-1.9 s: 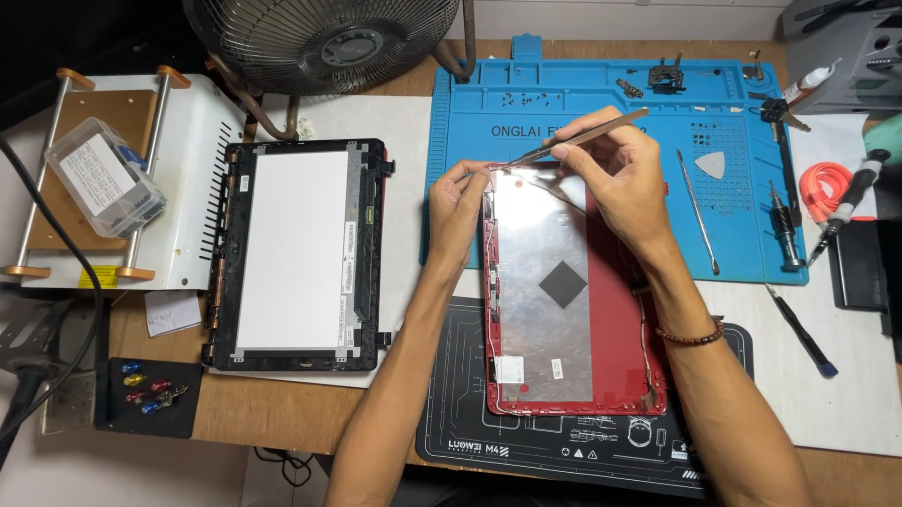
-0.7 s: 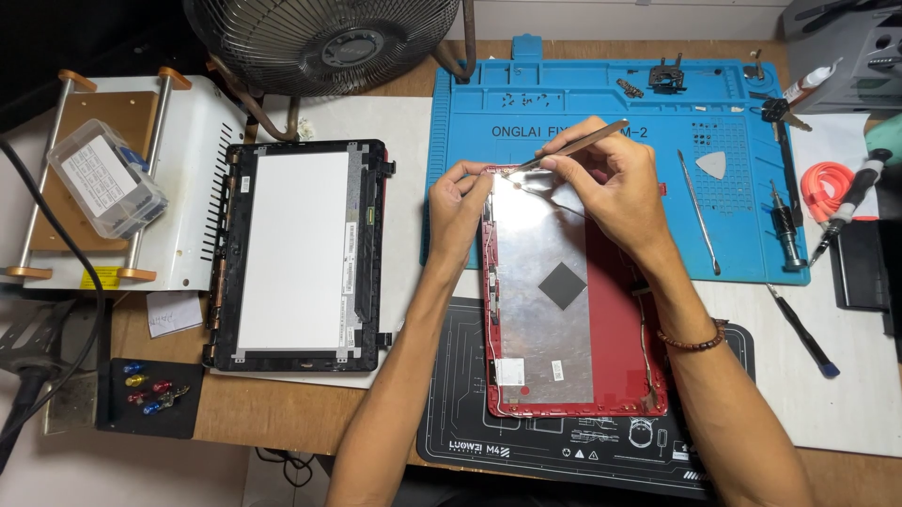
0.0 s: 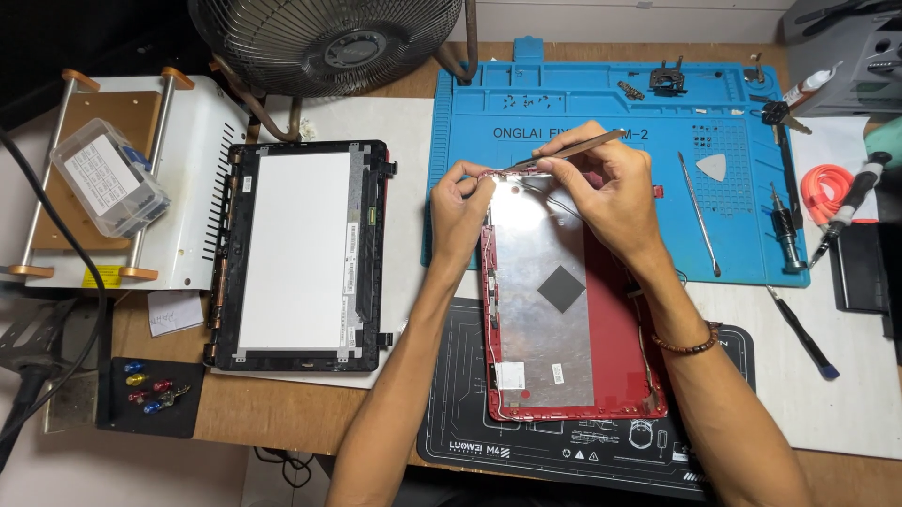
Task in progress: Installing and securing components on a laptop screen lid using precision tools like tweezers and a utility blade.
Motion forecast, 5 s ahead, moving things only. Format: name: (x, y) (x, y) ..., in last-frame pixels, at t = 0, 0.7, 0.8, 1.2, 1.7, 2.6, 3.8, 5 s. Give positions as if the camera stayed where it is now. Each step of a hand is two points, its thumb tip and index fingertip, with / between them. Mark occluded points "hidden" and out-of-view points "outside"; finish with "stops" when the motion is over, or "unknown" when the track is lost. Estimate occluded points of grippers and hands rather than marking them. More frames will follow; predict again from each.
metal tweezers: (565, 152) (567, 151) (568, 149) (573, 141) (568, 146) (582, 142) (584, 141) (569, 151)
right hand: (539, 157)/(541, 152) (536, 163)/(536, 159) (537, 160)/(539, 157) (545, 146)/(549, 137) (536, 152)/(540, 146) (559, 148)/(561, 144) (558, 153)/(560, 143) (541, 162)/(545, 164)

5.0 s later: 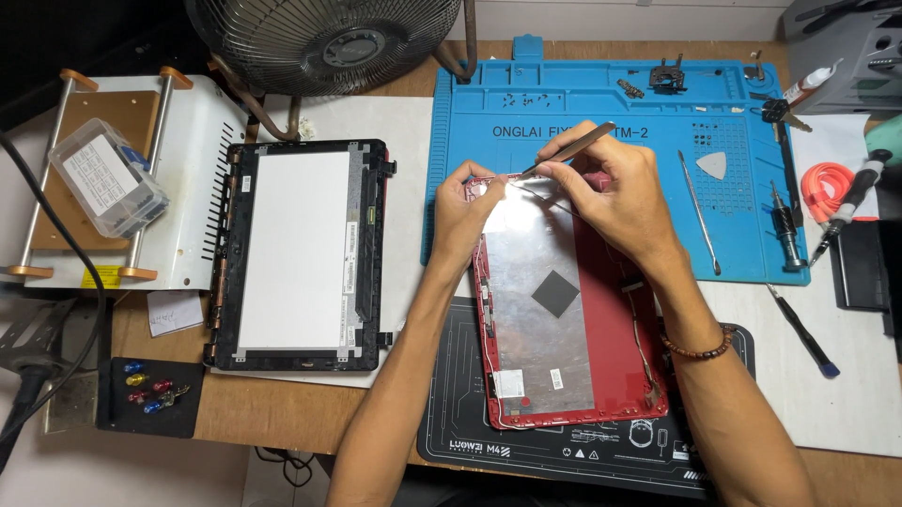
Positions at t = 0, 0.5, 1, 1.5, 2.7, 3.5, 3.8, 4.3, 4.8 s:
right hand: (540, 161)/(544, 162) (551, 162)/(553, 159) (555, 157)/(554, 152) (566, 156)/(561, 148) (547, 175)/(543, 161) (559, 168)/(554, 151) (555, 170)/(550, 156) (562, 167)/(557, 152) (560, 162)/(553, 156)

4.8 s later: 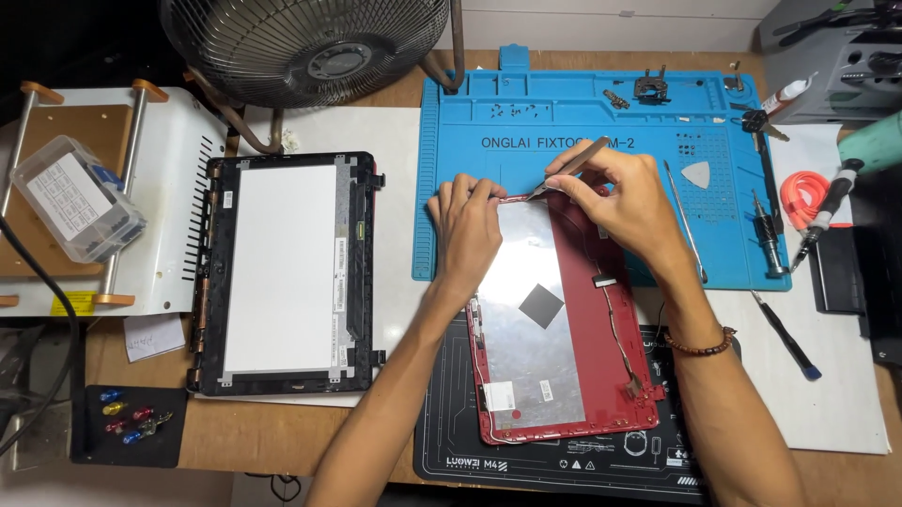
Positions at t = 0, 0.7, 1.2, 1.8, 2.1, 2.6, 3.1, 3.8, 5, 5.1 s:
metal tweezers: (568, 169) (572, 168) (567, 170) (593, 162) (589, 167) (590, 163) (587, 168) (589, 163) (606, 158) (616, 156)
left hand: (494, 205)/(500, 202) (500, 205)/(504, 202) (505, 214)/(517, 209) (508, 217)/(524, 207) (511, 217)/(526, 207) (513, 218)/(529, 207) (515, 220)/(535, 202) (521, 226)/(542, 206) (526, 226)/(545, 194) (524, 225)/(543, 193)
right hand: (551, 178)/(545, 172) (553, 177)/(549, 171) (552, 181)/(549, 174) (577, 174)/(572, 163) (573, 177)/(568, 166) (572, 174)/(568, 168) (572, 175)/(567, 168) (574, 173)/(568, 164) (588, 168)/(585, 169) (598, 168)/(595, 168)

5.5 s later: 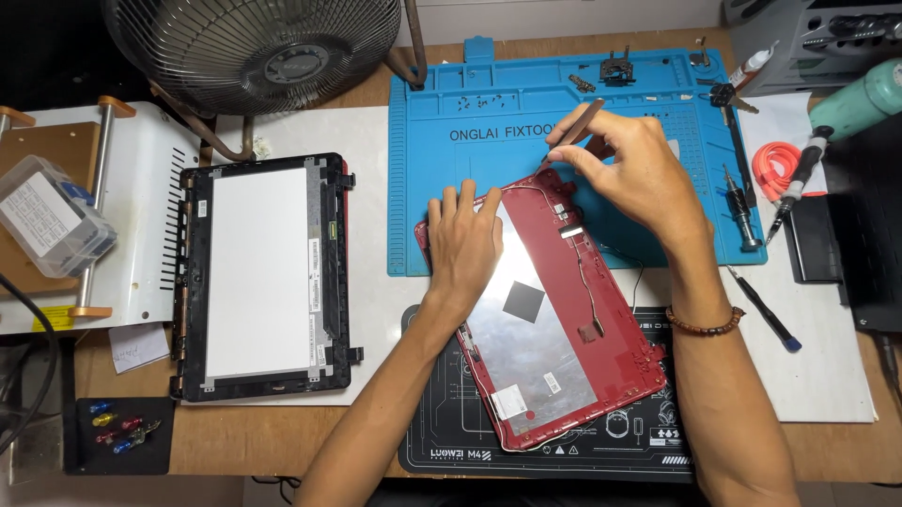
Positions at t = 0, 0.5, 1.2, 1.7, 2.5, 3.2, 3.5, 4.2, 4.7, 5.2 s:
left hand: (486, 213)/(496, 198) (489, 215)/(504, 195) (488, 215)/(505, 197) (490, 216)/(507, 196) (493, 217)/(514, 191) (497, 206)/(529, 176) (497, 207)/(529, 176) (494, 206)/(528, 176) (497, 208)/(531, 182) (505, 206)/(526, 184)

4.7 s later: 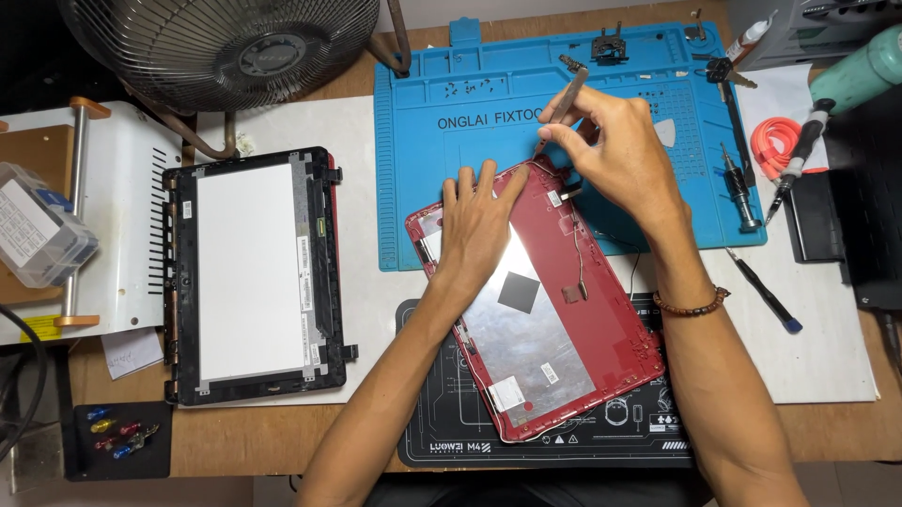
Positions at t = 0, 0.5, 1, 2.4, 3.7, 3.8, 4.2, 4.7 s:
red laptop screen lid: (531, 293) (532, 293) (532, 293) (542, 312) (567, 320) (567, 319) (571, 327) (574, 288)
metal tweezers: (560, 114) (558, 113) (557, 115) (552, 123) (569, 109) (580, 107) (566, 120) (660, 62)
left hand: (489, 196)/(522, 169) (497, 195)/(517, 171) (500, 198)/(517, 173) (531, 233)/(497, 181) (518, 239)/(482, 209) (519, 241)/(483, 210) (526, 243)/(493, 224) (507, 189)/(507, 177)
right hand: (539, 128)/(539, 124) (541, 125)/(541, 125) (542, 127)/(542, 129) (536, 145)/(534, 133) (553, 130)/(553, 113) (563, 129)/(562, 116) (551, 141)/(548, 126) (632, 72)/(638, 63)

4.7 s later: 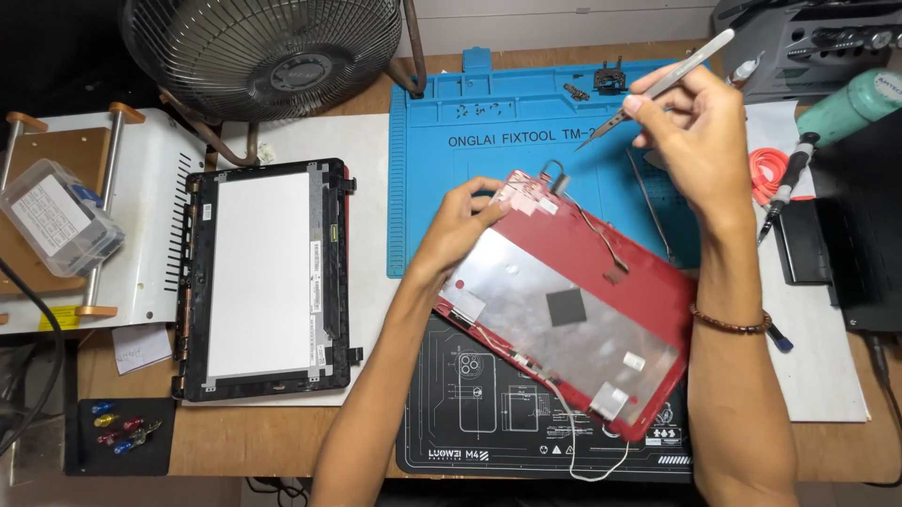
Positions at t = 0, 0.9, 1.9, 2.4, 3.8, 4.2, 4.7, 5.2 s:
red laptop screen lid: (572, 299) (575, 240) (578, 241) stops
metal tweezers: (654, 92) (564, 114) (558, 119) (553, 126) (543, 131) stops
left hand: (511, 202)/(512, 192) (470, 189)/(465, 181) (453, 177)/(459, 192) (458, 181)/(463, 193) (477, 178)/(483, 177) (465, 180)/(472, 193) (475, 181)/(479, 187) (479, 179)/(483, 178)
right hand: (629, 99)/(634, 91) (541, 119)/(554, 110) (533, 126)/(546, 117) (531, 132)/(543, 122) (518, 139)/(530, 131) (524, 136)/(537, 128) (520, 144)/(531, 136) (519, 141)/(529, 135)

